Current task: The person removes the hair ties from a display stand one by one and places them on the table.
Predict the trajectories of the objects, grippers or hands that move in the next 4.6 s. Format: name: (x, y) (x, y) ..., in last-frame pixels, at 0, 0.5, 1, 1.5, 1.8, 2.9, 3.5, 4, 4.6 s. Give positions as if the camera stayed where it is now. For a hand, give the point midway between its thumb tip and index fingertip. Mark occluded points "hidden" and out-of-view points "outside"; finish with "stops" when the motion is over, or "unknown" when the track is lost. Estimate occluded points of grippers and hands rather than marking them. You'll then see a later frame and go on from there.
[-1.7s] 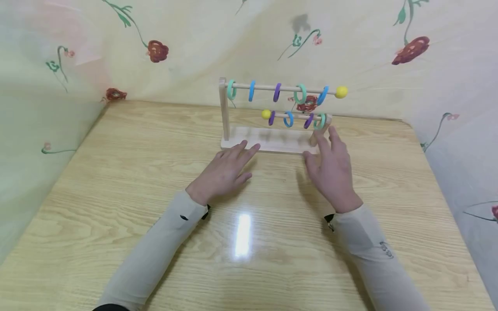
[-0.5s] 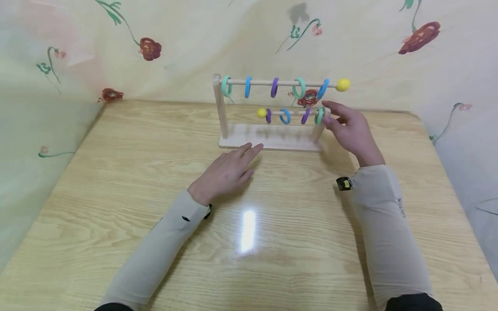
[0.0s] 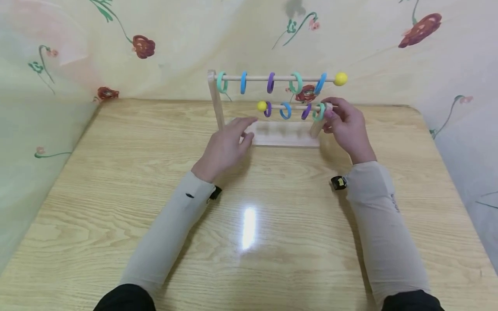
purple hair tie: (268, 109) (268, 109) (270, 107) (269, 106) (269, 109) (267, 111) (267, 109) (262, 106) (256, 105)
left hand: (263, 126) (275, 101) (281, 112) (279, 113) (279, 115) (271, 121) (269, 116) (266, 110) (262, 111)

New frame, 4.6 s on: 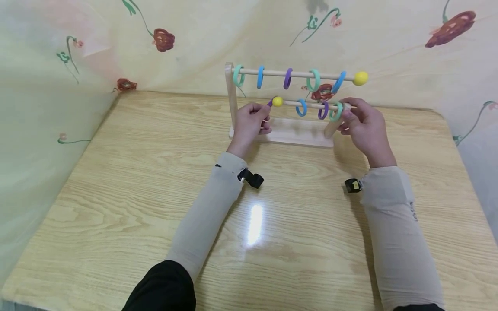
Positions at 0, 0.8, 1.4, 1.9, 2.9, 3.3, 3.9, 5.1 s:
purple hair tie: (272, 102) (240, 144) (243, 154) (237, 152) (231, 149) stops
blue hair tie: (301, 108) (301, 108) (301, 108) (301, 108) (301, 108) (302, 107) (300, 109) (268, 102)
left hand: (277, 109) (242, 147) (251, 152) (246, 153) (292, 122) (311, 115) (310, 117) (282, 106)

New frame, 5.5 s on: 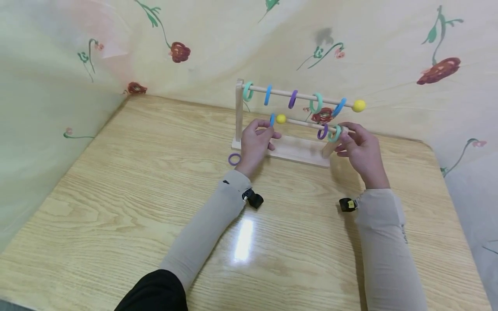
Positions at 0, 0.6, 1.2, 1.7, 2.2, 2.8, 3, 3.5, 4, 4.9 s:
blue hair tie: (272, 120) (267, 139) (263, 171) (257, 170) (253, 165) (251, 162) (251, 162) (251, 162) (251, 162) (249, 156)
left hand: (281, 127) (274, 147) (267, 175) (260, 175) (257, 168) (249, 154) (249, 153) (270, 172) (278, 178) (277, 173)

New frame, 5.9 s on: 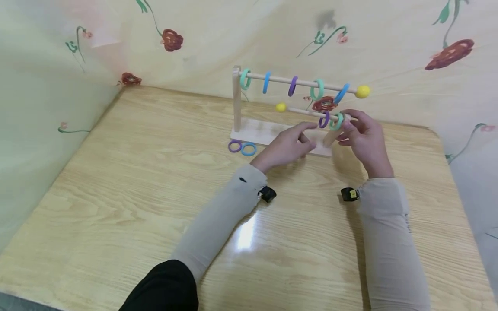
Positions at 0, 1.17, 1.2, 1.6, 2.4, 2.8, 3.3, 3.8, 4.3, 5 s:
purple hair tie: (324, 120) (300, 115) (297, 114) (281, 109) (264, 111) (270, 131) (269, 160) (270, 158) (265, 156) (261, 152)
left hand: (326, 135) (304, 125) (303, 125) (284, 113) (273, 118) (276, 139) (271, 168) (293, 175) (294, 176) (291, 170)

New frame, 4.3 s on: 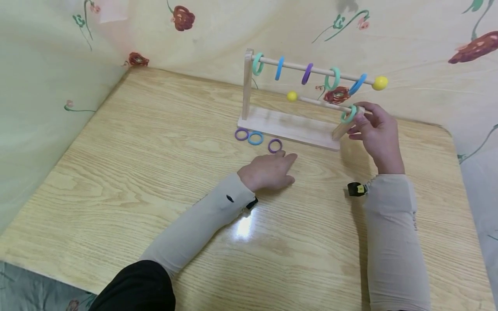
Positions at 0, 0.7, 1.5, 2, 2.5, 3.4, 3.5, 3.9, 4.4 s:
left hand: (302, 168) (299, 162) (303, 165) (329, 136) (363, 122) (346, 135) (343, 126) (349, 120) (349, 131)

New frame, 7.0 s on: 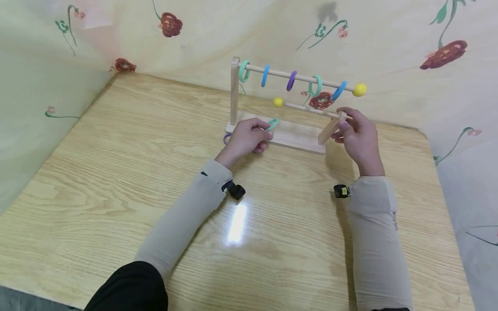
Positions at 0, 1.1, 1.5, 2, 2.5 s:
mint green hair tie: (272, 125) (276, 152) (273, 149) stops
left hand: (279, 132) (304, 171) (302, 168) (301, 165) (300, 164)

